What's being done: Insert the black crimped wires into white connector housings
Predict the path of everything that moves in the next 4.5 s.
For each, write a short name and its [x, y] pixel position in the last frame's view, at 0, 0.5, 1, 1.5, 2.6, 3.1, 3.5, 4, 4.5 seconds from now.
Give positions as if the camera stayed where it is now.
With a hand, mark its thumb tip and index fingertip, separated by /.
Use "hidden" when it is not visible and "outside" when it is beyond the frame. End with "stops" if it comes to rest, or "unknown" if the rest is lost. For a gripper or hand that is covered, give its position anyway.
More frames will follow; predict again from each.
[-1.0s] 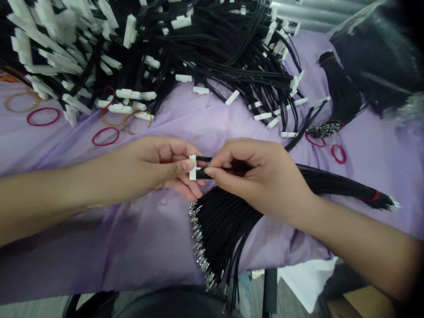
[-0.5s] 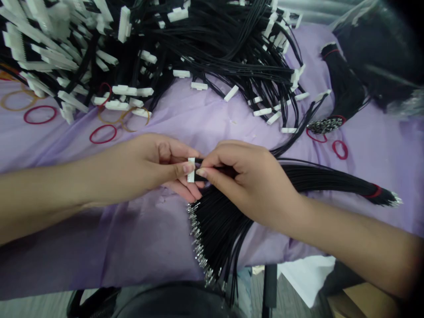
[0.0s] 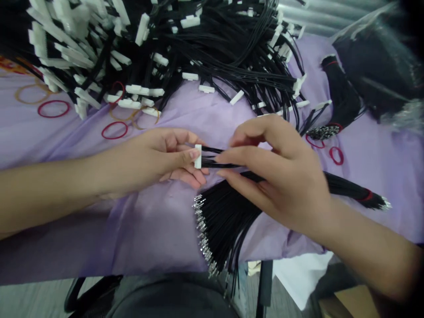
white connector housing with black wires: [198, 156] [199, 155] [198, 158] [199, 159] [199, 161] [199, 163] [200, 161] [199, 169] [199, 162]
black crimped wire: hidden hidden [222, 164] [217, 158] [214, 161] [213, 163] [215, 161] [209, 168] [212, 161]
left hand: [207, 158]/[211, 159] [209, 155]/[206, 157] [202, 159]/[205, 160] [202, 161]/[207, 164] [204, 161]/[208, 165] [212, 164]/[206, 167] [212, 162]/[206, 167] [210, 173]/[202, 174] [211, 167]/[205, 164]
right hand: [222, 173]/[214, 166] [222, 193]/[222, 192] [229, 165]/[225, 169] [223, 160]/[225, 168] [221, 161]/[222, 168] [219, 161]/[220, 167] [218, 162]/[221, 170] [212, 167]/[213, 176] [219, 161]/[214, 164]

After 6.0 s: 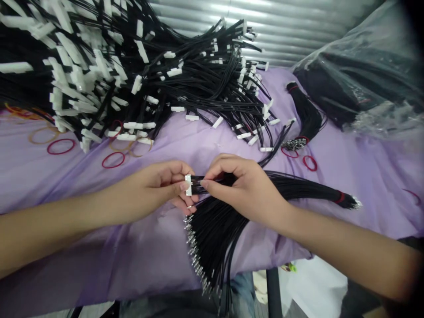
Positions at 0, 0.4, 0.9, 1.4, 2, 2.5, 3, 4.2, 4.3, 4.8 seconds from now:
white connector housing with black wires: [188, 185] [187, 182] [187, 179] [186, 181] [187, 181] [185, 177] [187, 180] [189, 182] [188, 184] [183, 184]
black crimped wire: [200, 184] [201, 181] [200, 175] [200, 178] [199, 181] [198, 172] [202, 180] [199, 182] [196, 181] hidden
left hand: [200, 187]/[197, 187] [195, 183]/[196, 185] [196, 184]/[194, 184] [195, 182]/[195, 183] [194, 184]/[193, 184] [193, 180]/[194, 177] [192, 182]/[197, 182] [198, 184]/[195, 185] [196, 187]/[194, 189] [197, 183]/[190, 186]
right hand: [204, 180]/[207, 186] [206, 181]/[208, 186] [203, 174]/[208, 180] [205, 179]/[207, 185] [204, 180]/[205, 184] [202, 172]/[206, 177] [202, 182]/[207, 186] [202, 179]/[205, 185] [199, 179]/[202, 185] [205, 192]/[201, 192]

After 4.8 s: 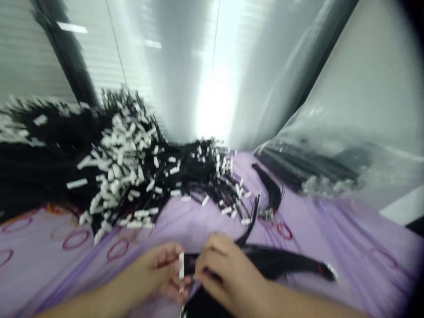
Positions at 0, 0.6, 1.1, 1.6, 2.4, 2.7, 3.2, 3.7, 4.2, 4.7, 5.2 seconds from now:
white connector housing with black wires: [182, 265] [182, 248] [185, 253] [185, 257] [186, 257] [186, 257] [185, 259] [184, 260] [183, 262] [183, 264] [184, 254]
black crimped wire: hidden hidden hidden hidden [203, 268] [202, 257] [204, 252] [203, 250] [197, 259] [192, 256] hidden
left hand: [193, 262]/[187, 266] [190, 252]/[185, 259] [193, 256]/[188, 257] [193, 254]/[189, 256] [193, 261]/[195, 263] [194, 260]/[193, 264] [192, 263]/[194, 265] [192, 261]/[191, 267] [192, 262]/[192, 269] [193, 267]/[189, 281] [188, 251]/[195, 245]
right hand: [201, 271]/[197, 273] [203, 312]/[203, 292] [205, 289]/[200, 289] [207, 300]/[205, 295] [206, 268]/[212, 276] [205, 258]/[206, 269] [208, 253]/[214, 262] [209, 249]/[210, 256] [201, 259]/[200, 262] [195, 260]/[191, 260] [197, 311]/[196, 296]

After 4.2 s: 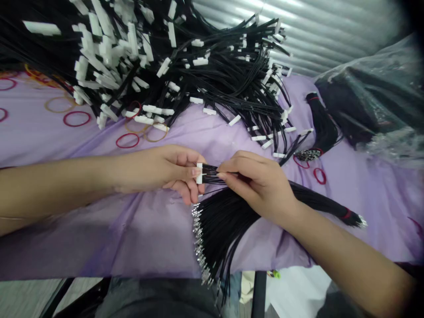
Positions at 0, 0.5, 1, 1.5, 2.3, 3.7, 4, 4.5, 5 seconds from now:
white connector housing with black wires: [199, 173] [199, 175] [200, 166] [205, 169] [207, 163] [202, 180] stops
black crimped wire: hidden hidden hidden hidden [216, 203] [222, 183] [221, 183] [222, 180] [221, 184]
left hand: [210, 175]/[209, 181] [212, 181]/[205, 191] [205, 164]/[214, 161] [199, 173]/[219, 163] [205, 166]/[205, 174] [211, 183]/[211, 186] stops
right hand: [221, 175]/[218, 178] [213, 175]/[207, 174] [209, 215]/[208, 203] [219, 200]/[216, 199] [221, 202]/[218, 206] [230, 189]/[230, 197] [228, 186]/[229, 194] [228, 184]/[229, 190] [228, 188]/[229, 194]

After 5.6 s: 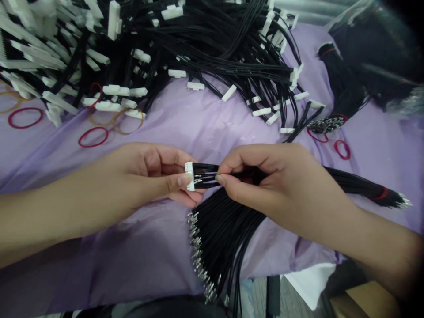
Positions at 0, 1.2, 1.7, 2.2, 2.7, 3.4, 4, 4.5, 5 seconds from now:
black crimped wire: [214, 178] [208, 182] [207, 182] [200, 182] [209, 173] [207, 178] [207, 179] [206, 176] hidden
left hand: [201, 179]/[207, 186] [202, 183]/[209, 183] [201, 182]/[209, 184] [199, 181]/[209, 184] [200, 174]/[205, 176] [202, 179]/[205, 183] [203, 181]/[202, 187] [202, 180]/[202, 188] [201, 177]/[201, 180]
right hand: [226, 182]/[224, 192] [217, 185]/[209, 196] [214, 183]/[212, 190] [207, 182]/[206, 189] [217, 173]/[216, 168] [213, 176]/[215, 178] [213, 179]/[216, 181] [210, 177]/[211, 176] [212, 193]/[207, 183]

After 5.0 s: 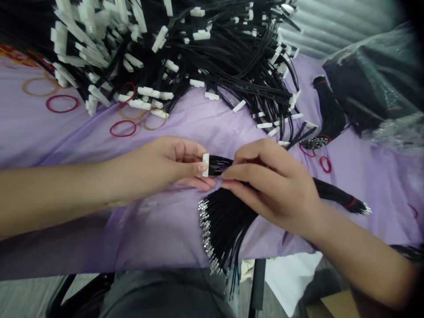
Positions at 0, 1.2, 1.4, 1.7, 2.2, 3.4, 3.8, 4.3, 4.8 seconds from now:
black crimped wire: hidden [228, 172] [228, 170] [226, 173] [223, 168] [218, 170] [216, 167] [222, 166] [229, 162]
right hand: [225, 184]/[220, 177] [235, 177]/[237, 185] [235, 173]/[236, 179] [233, 176]/[234, 182] [229, 172]/[229, 179] [224, 169]/[221, 177] [221, 168]/[220, 178] [232, 169]/[225, 172] [236, 162]/[231, 164]

